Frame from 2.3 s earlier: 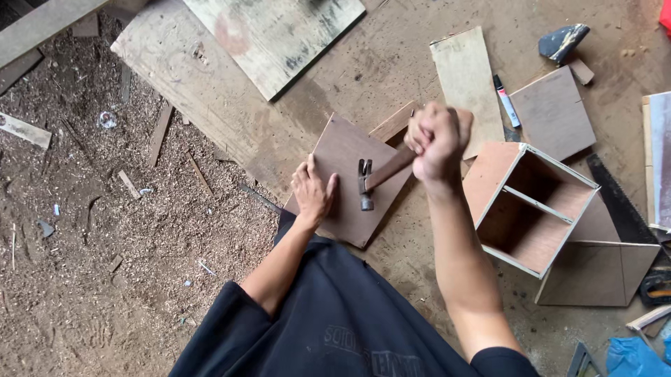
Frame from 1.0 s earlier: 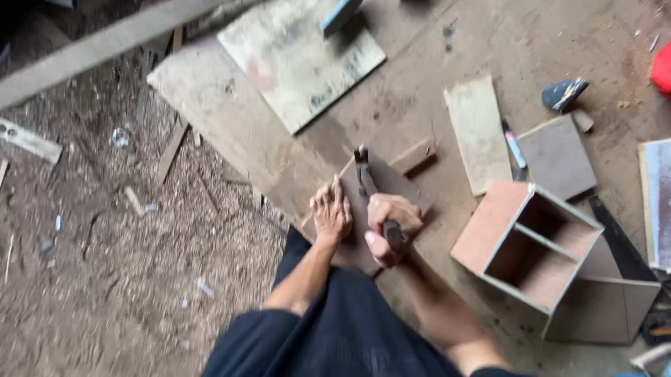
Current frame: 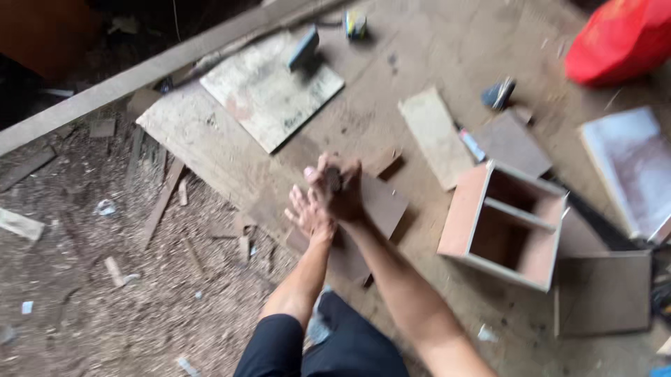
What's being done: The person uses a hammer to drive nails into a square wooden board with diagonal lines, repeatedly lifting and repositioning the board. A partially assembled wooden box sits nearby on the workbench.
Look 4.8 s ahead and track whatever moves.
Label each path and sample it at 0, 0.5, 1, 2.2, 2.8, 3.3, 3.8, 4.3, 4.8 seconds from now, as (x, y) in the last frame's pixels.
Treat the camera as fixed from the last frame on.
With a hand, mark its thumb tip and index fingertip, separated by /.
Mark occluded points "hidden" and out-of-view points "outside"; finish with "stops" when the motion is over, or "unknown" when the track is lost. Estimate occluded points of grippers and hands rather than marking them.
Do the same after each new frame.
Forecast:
claw hammer with wooden handle: (333, 178) (380, 179) (405, 173) (390, 261) (414, 258) stops
square plywood board with diagonal lines: (351, 222) (348, 190) (341, 193) (333, 197) (348, 231) (345, 210) (348, 207) stops
left hand: (324, 186)/(313, 178) (313, 168)/(302, 155) (318, 174)/(301, 185) (329, 201)/(320, 199) (366, 272)/(370, 256) (340, 240)/(345, 220) (344, 245)/(350, 225) (345, 244)/(351, 223) (341, 238)/(348, 218)
right hand: (316, 170)/(325, 180) (456, 180)/(447, 196) (434, 124)/(438, 141) (336, 296)/(350, 296) (379, 324)/(374, 320) (398, 239)/(394, 239) (397, 210)/(397, 210) (394, 212)/(397, 213) (379, 204)/(379, 199)

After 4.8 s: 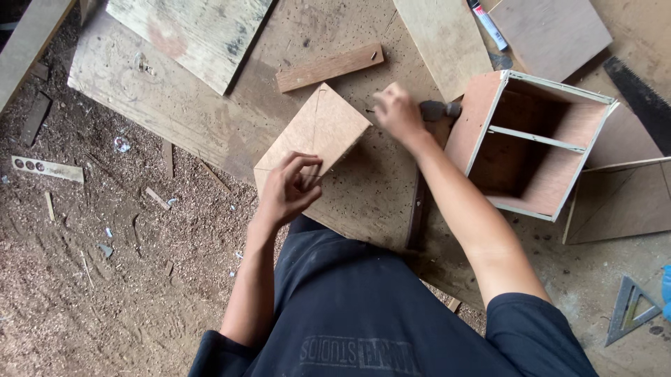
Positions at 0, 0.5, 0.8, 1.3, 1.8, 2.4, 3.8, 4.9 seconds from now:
claw hammer with wooden handle: (421, 171) (421, 171) (421, 171) (421, 171) (421, 171) (421, 171) (433, 161) (414, 173)
square plywood board with diagonal lines: (311, 143) (302, 136) (300, 145) (292, 184) (315, 198) (331, 225) (340, 144) (324, 138)
small bent nail: (370, 111) (369, 137) (368, 153) (367, 177) (374, 211) (513, 224) hidden hidden
left hand: (320, 187)/(320, 160) (293, 171)/(293, 150) (294, 182)/(290, 161) (294, 215)/(291, 195) (325, 221)/(331, 210) (351, 233)/(349, 226) (302, 126)/(285, 115) (368, 155)/(356, 118)
right hand: (375, 108)/(375, 101) (348, 139)/(342, 133) (350, 143)/(353, 134) (378, 160)/(381, 158) (381, 188)/(380, 191) (489, 209)/(488, 207) (422, 171)/(441, 157) (441, 181)/(422, 158)

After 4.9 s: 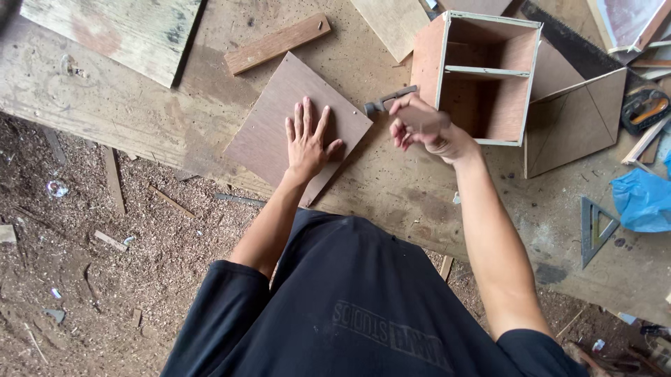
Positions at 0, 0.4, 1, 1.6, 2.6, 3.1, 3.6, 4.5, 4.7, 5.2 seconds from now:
claw hammer with wooden handle: (407, 110) (423, 87) (358, 30) outside outside outside outside (406, 28) (423, 14) hidden
square plywood board with diagonal lines: (298, 129) (306, 119) (305, 119) (310, 119) (310, 121) (309, 118) (309, 118) (308, 120) (310, 122) (263, 80)
left hand: (342, 141)/(326, 106) (334, 136)/(326, 107) (331, 137)/(326, 106) (334, 140)/(330, 109) (335, 141)/(331, 110) (336, 138)/(331, 107) (334, 137)/(329, 106) (350, 146)/(327, 105) (357, 161)/(341, 110) (279, 74)/(283, 51)
right hand: (421, 135)/(398, 122) (464, 73)/(472, 79) (387, 4)/(394, 26) outside outside (393, 10)/(401, 26) (465, 34)/(471, 43) (439, 88)/(442, 92) (437, 80)/(437, 88) (444, 100)/(424, 107)

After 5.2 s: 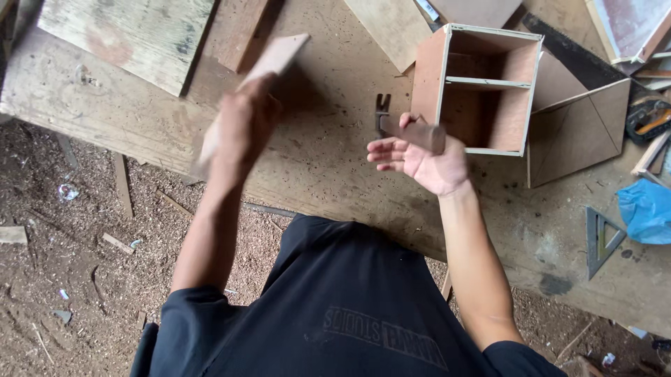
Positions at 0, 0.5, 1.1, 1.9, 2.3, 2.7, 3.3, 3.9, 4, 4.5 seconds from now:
claw hammer with wooden handle: (401, 128) (404, 175) (410, 180) (351, 121) (354, 96) (343, 69) (333, 47) (350, 54) (352, 55) (336, 39)
square plywood board with diagonal lines: (252, 103) (287, 133) (314, 132) (322, 149) (318, 135) (321, 139) (319, 139) (321, 140) (321, 139) (321, 135)
left hand: (268, 97)/(271, 74) (236, 120)/(237, 106) (280, 121)/(254, 108) (306, 145)/(283, 125) (319, 147)/(291, 113) (328, 156)/(300, 122) stops
right hand: (422, 125)/(404, 131) (420, 195)/(410, 169) (412, 214)/(408, 203) (417, 112)/(364, 127) (366, 70)/(374, 75) outside/(335, 15) outside outside/(363, 7) outside/(367, 22) outside

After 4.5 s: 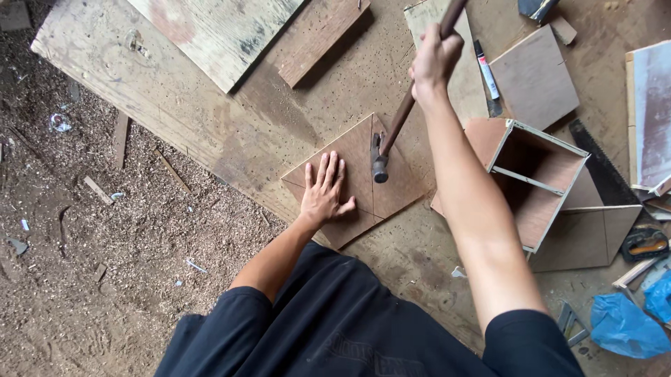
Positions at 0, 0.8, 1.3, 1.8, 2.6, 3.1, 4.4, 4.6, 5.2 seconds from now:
claw hammer with wooden handle: (406, 108) (427, 191) (409, 112) (413, 72) (438, 81) (401, 208) (411, 207) (412, 206) (399, 202)
square plywood board with diagonal lines: (355, 180) (352, 179) (354, 178) (352, 174) (351, 171) (350, 170) (367, 199) (371, 202) (395, 186)
left hand: (356, 201)/(341, 163) (350, 194)/(338, 157) (348, 190)/(338, 158) (347, 186)/(337, 153) (346, 182)/(337, 150) (346, 180)/(335, 147) (348, 204)/(342, 169) (348, 206)/(344, 171) (379, 206)/(365, 176)
right hand: (431, 24)/(427, 41) (448, 183)/(447, 197) (426, 44)/(426, 64) outside (452, 29)/(464, 49) (408, 262)/(401, 234) (413, 222)/(401, 229) (402, 218)/(391, 227) (393, 220)/(382, 225)

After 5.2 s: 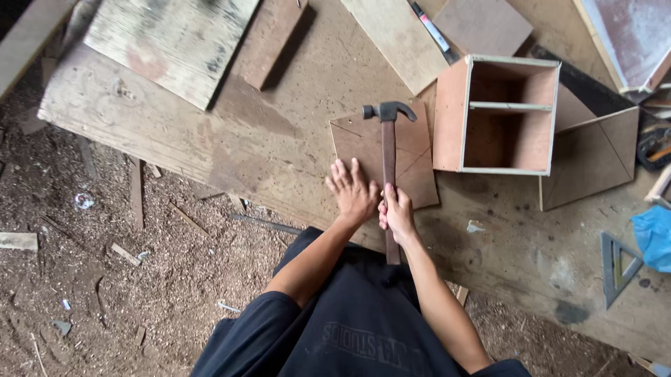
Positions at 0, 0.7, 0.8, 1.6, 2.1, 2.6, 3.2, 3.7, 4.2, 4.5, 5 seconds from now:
claw hammer with wooden handle: (389, 168) (423, 184) (421, 187) (381, 187) (387, 184) (420, 193) (424, 187) (436, 174) (432, 180) (414, 186) (392, 161)
square plywood board with diagonal lines: (384, 160) (389, 167) (392, 165) (397, 160) (391, 157) (389, 156) (391, 170) (310, 137) (272, 124) (313, 169) (318, 169)
left hand: (376, 185)/(353, 160) (360, 211)/(351, 164) (362, 211)/(352, 164) (372, 207)/(356, 167) (362, 170)/(320, 143) (356, 163)/(317, 136) (349, 168)/(331, 156) (362, 171)/(360, 151) (312, 116)/(311, 108) (319, 93)/(322, 94) (306, 185)/(261, 160)
right hand: (389, 185)/(382, 196) (421, 202)/(415, 212) (420, 204)/(412, 215) (382, 207)/(377, 218) (387, 209)/(385, 218) (416, 214)/(410, 222) (419, 207)/(413, 216) (430, 202)/(422, 211) (428, 209)/(421, 216) (413, 211)/(407, 215) (394, 188)/(399, 196)

